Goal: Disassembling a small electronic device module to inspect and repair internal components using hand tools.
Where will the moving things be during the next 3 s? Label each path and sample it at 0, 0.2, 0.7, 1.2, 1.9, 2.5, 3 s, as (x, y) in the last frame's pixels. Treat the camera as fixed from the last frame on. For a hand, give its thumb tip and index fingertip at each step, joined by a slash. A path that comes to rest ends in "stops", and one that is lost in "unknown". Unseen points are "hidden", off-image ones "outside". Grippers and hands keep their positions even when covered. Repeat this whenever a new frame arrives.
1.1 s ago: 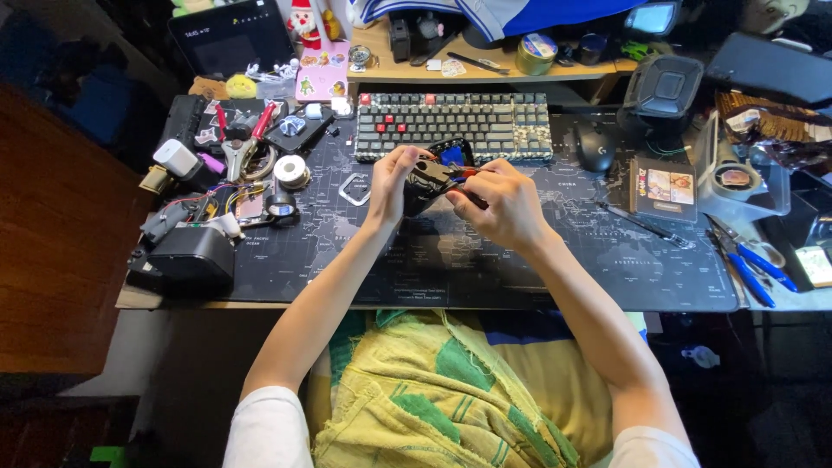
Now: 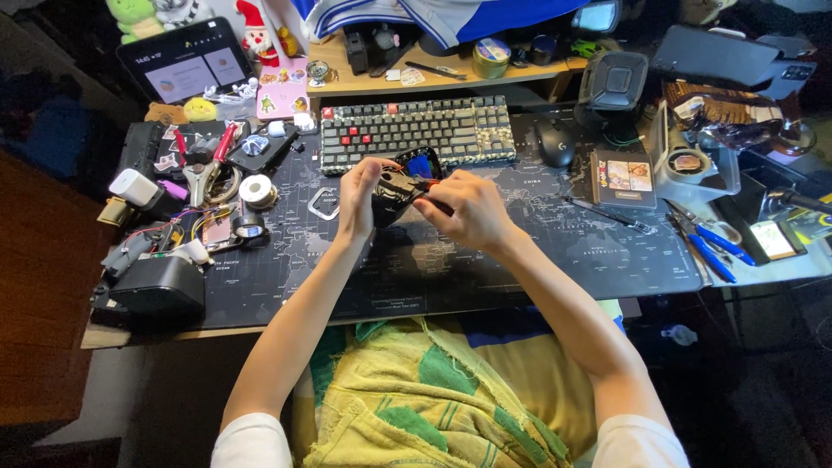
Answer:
black electronic module with blue battery: (398, 190) (398, 191) (392, 201) (388, 204) (386, 184) (379, 168) (385, 171)
left hand: (375, 162)/(398, 168) (379, 164)/(396, 170) (382, 160)/(404, 173) (385, 163)/(402, 180) (363, 153)/(390, 160) (355, 160)/(369, 153) (361, 161)/(374, 156)
right hand: (418, 201)/(436, 213) (419, 203)/(438, 216) (421, 206)/(441, 217) (423, 208)/(441, 216) (417, 198)/(435, 209) (400, 209)/(416, 214) (399, 210)/(417, 212)

